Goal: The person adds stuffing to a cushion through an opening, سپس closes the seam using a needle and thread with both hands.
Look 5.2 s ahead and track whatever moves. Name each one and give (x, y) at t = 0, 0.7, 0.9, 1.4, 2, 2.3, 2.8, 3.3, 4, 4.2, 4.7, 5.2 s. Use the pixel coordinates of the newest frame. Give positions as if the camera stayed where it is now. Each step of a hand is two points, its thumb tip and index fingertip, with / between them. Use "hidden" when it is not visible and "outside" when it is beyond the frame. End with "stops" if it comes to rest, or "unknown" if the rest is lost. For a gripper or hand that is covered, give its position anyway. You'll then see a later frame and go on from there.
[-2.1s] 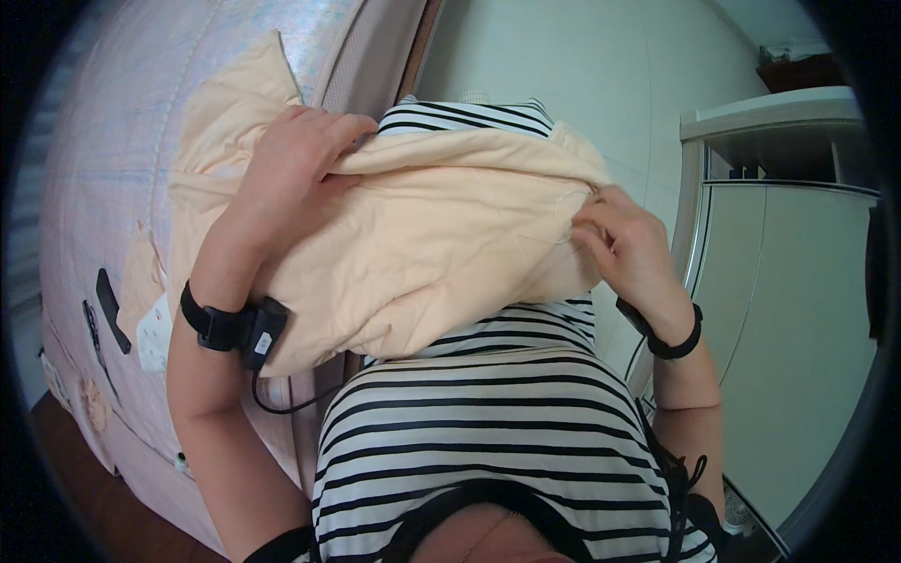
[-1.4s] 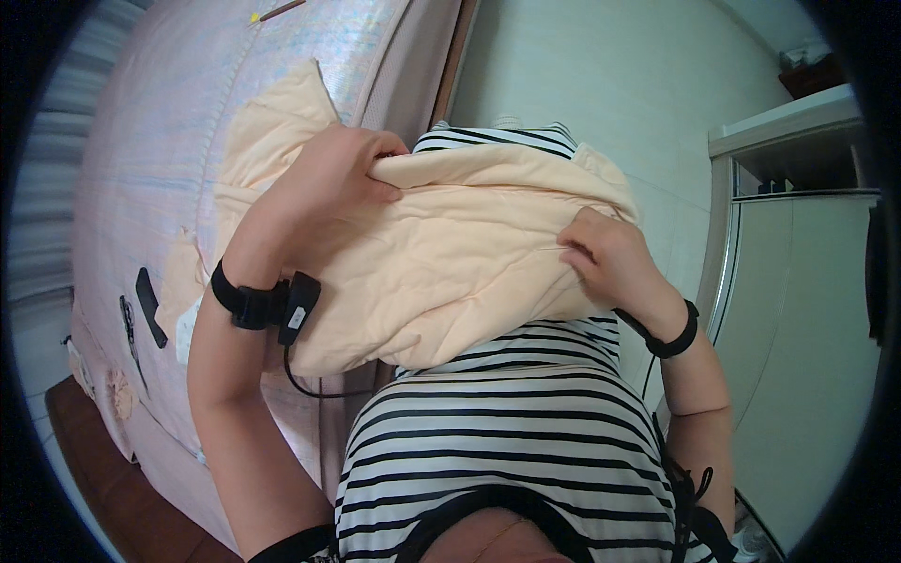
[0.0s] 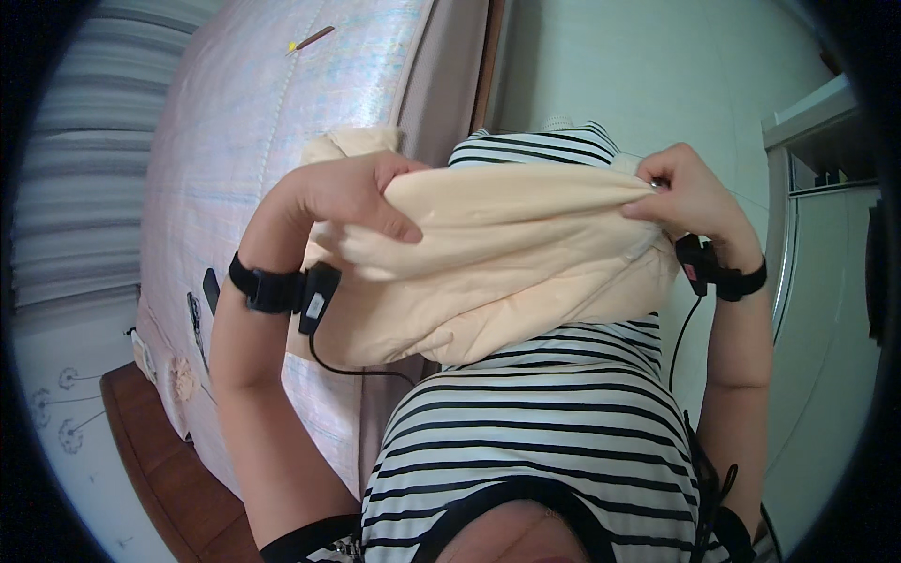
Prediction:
cream padded fabric cushion: (486, 246) (544, 273) (537, 268) (532, 265) (539, 260) (560, 241) (601, 251) (586, 234) (615, 234) (617, 239) (623, 241) (609, 236)
left hand: (421, 245)/(454, 203) (499, 247)/(522, 193) (494, 243)/(519, 194) (494, 248)/(523, 197) (462, 226)/(476, 188) (486, 136)/(510, 98) (534, 179)/(523, 146) (492, 161)/(476, 124) (552, 176)/(555, 154) (605, 221)/(612, 194) (590, 250)/(599, 241) (576, 269)/(578, 254)
right hand: (626, 217)/(643, 208) (612, 282)/(606, 268) (563, 316)/(553, 310) (566, 262)/(558, 240) (590, 247)/(596, 215) (621, 251)/(633, 212) (686, 267)/(697, 243) (699, 255)/(707, 233) (753, 249)/(752, 241) (723, 249)/(723, 249) (698, 247)/(706, 231) (653, 288)/(654, 269)

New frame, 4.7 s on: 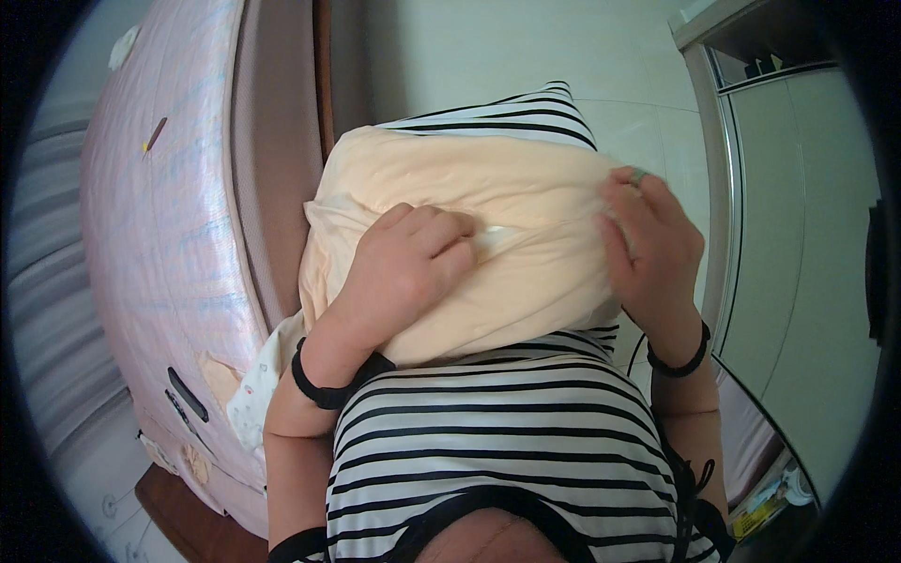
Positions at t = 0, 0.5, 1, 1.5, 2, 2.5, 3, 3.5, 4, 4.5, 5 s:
cream padded fabric cushion: (493, 245) (476, 244) (487, 253) (502, 233) (497, 253) (495, 248) (490, 246) (492, 248) (489, 246) (482, 243) (444, 245)
wad of white stuffing: hidden hidden hidden hidden hidden hidden (515, 195) (525, 209) (529, 170) (482, 178) (425, 106)
left hand: (459, 265)/(464, 254) (449, 291)/(444, 277) (494, 224)/(494, 205) (494, 273)/(498, 249) (519, 212)/(506, 209) (535, 205)/(534, 183) (522, 187)/(525, 172) (519, 207)/(523, 197) (524, 148)/(519, 148) (477, 191)/(494, 166) (437, 105)/(431, 97)
right hand: (596, 219)/(601, 198) (548, 283)/(542, 264) (531, 301)/(518, 286) (533, 299)/(524, 273) (534, 297)/(526, 275) (531, 291)/(527, 275) (530, 292)/(529, 277) (530, 293)/(527, 276) (532, 291)/(530, 274) (535, 292)/(529, 276) (486, 316)/(455, 238)

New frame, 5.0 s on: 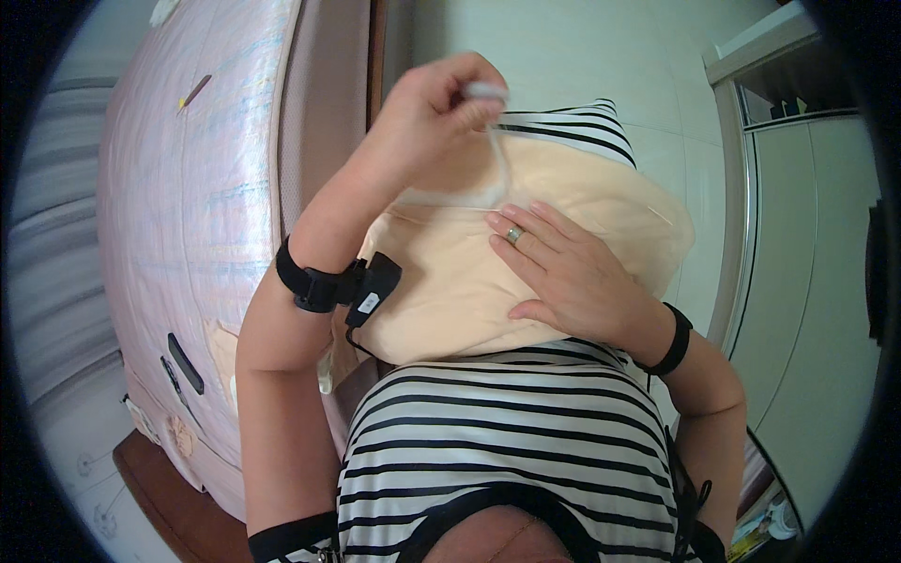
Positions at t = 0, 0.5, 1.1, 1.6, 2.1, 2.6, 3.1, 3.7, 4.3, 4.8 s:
cream padded fabric cushion: (486, 245) (477, 245) (422, 252) (429, 246) (418, 253) (411, 259) (404, 266) (389, 268) (426, 259) (450, 255)
wad of white stuffing: (490, 110) (455, 152) (414, 187) (415, 169) (351, 135) (366, 124) (387, 168) (336, 123) (356, 138) (373, 140)
left hand: (502, 111)/(497, 103) (460, 143)/(452, 134) (435, 199)/(433, 181) (450, 182)/(444, 174) (398, 119)/(399, 125) (399, 121)/(402, 117) (390, 181)/(392, 157) (367, 129)/(367, 115) (347, 146)/(329, 90) (380, 187)/(390, 183)
right hand: (517, 318)/(498, 239) (516, 320)/(501, 244) (469, 341)/(429, 256) (451, 327)/(413, 244) (455, 332)/(412, 247) (438, 313)/(397, 239) (426, 304)/(386, 233) (405, 287)/(366, 225) (388, 147)/(389, 141) (401, 149)/(396, 138)

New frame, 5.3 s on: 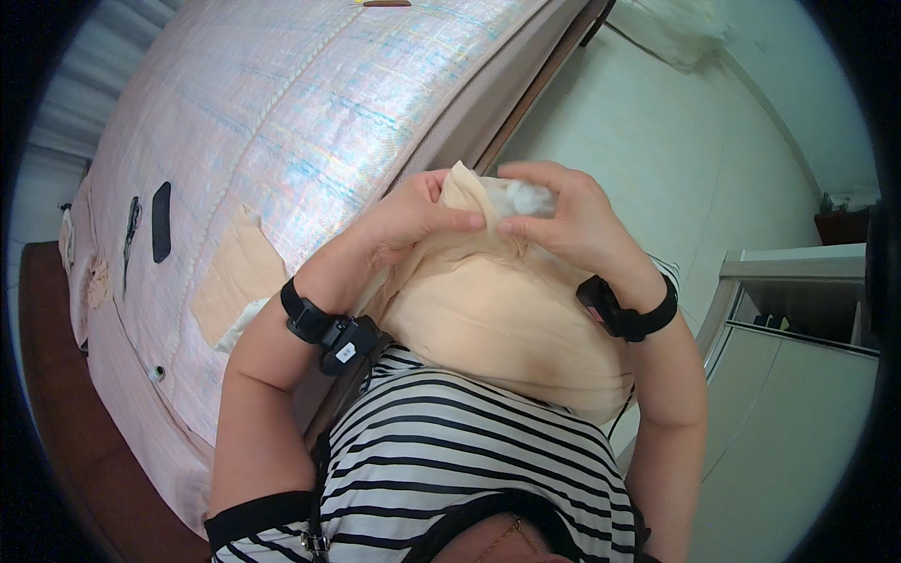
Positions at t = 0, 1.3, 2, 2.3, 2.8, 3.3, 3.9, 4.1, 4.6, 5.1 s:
cream padded fabric cushion: (504, 296) (497, 300) (509, 290) (513, 288) (521, 295) (545, 305) (576, 320) (581, 321) stops
wad of white stuffing: (527, 198) (548, 211) (631, 286) (620, 305) (411, 63) (331, 16) stops
left hand: (487, 222)/(495, 194) (489, 205)/(496, 201) (470, 171)/(472, 162) (456, 155)/(463, 129) (411, 61)/(420, 53) (399, 78)/(407, 66) (537, 287)/(555, 271) (543, 306)/(559, 292) (570, 298)/(587, 281) (604, 231)/(595, 222)
right hand: (506, 222)/(511, 178) (529, 188)/(534, 192) (609, 277)/(619, 274) (604, 288)/(604, 285) (617, 304)/(605, 254) (644, 374)/(653, 351) (608, 335)/(618, 324) (606, 344)/(608, 335) (612, 345)/(625, 337) (654, 296)/(662, 294)

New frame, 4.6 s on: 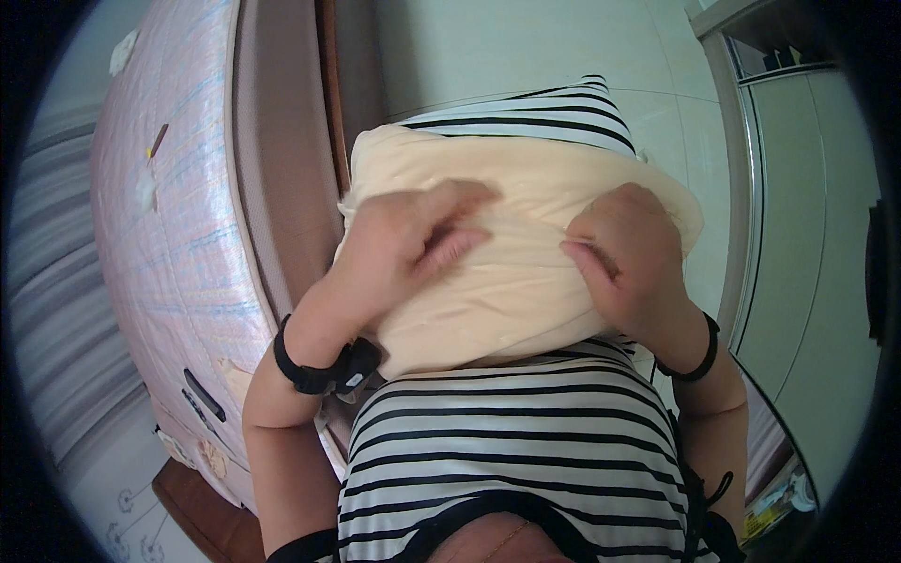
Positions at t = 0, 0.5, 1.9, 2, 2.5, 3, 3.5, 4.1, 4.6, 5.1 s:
left hand: (476, 240)/(482, 205) (468, 125)/(452, 122) (480, 252)/(475, 242) (485, 260)/(483, 253) (488, 237)/(477, 206) (483, 251)/(480, 218) (456, 189)/(458, 127) (503, 228)/(509, 201) (490, 240)/(500, 221) (487, 196)/(482, 176)
right hand: (574, 251)/(581, 234) (595, 146)/(604, 137) (563, 254)/(571, 245) (558, 266)/(562, 246) (539, 235)/(551, 220) (532, 249)/(546, 236) (560, 199)/(563, 182) (566, 237)/(571, 225) (564, 236)/(559, 228) (572, 213)/(571, 189)

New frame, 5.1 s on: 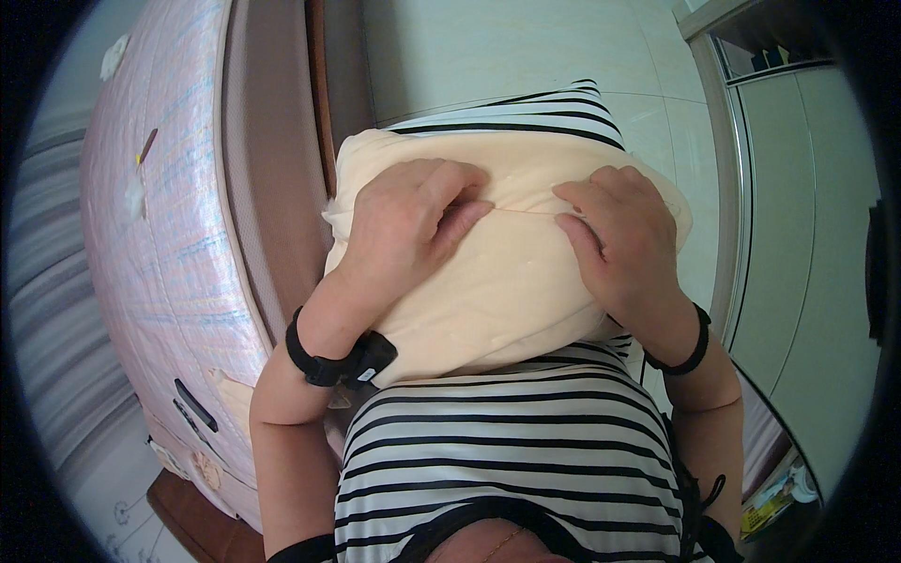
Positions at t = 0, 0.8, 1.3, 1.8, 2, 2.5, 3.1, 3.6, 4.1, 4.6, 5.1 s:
cream padded fabric cushion: (510, 251) (442, 252) (427, 252) (422, 252) (427, 249) (424, 251) (430, 252) (430, 252) (446, 253) (477, 254) (493, 254)
left hand: (480, 205)/(475, 185) (398, 226)/(387, 200) (391, 231)/(386, 199) (379, 226)/(366, 205) (394, 226)/(375, 210) (381, 197)/(377, 186) (399, 233)/(389, 210) (391, 208)/(385, 193) (396, 213)/(383, 198) (423, 226)/(417, 211) (453, 210)/(438, 144)
right hand: (567, 222)/(566, 197) (475, 241)/(460, 206) (456, 235)/(449, 217) (454, 225)/(455, 206) (454, 225)/(460, 208) (459, 212)/(457, 203) (449, 225)/(449, 218) (456, 217)/(458, 208) (513, 218)/(503, 198) (542, 256)/(528, 211) (547, 311)/(537, 218)

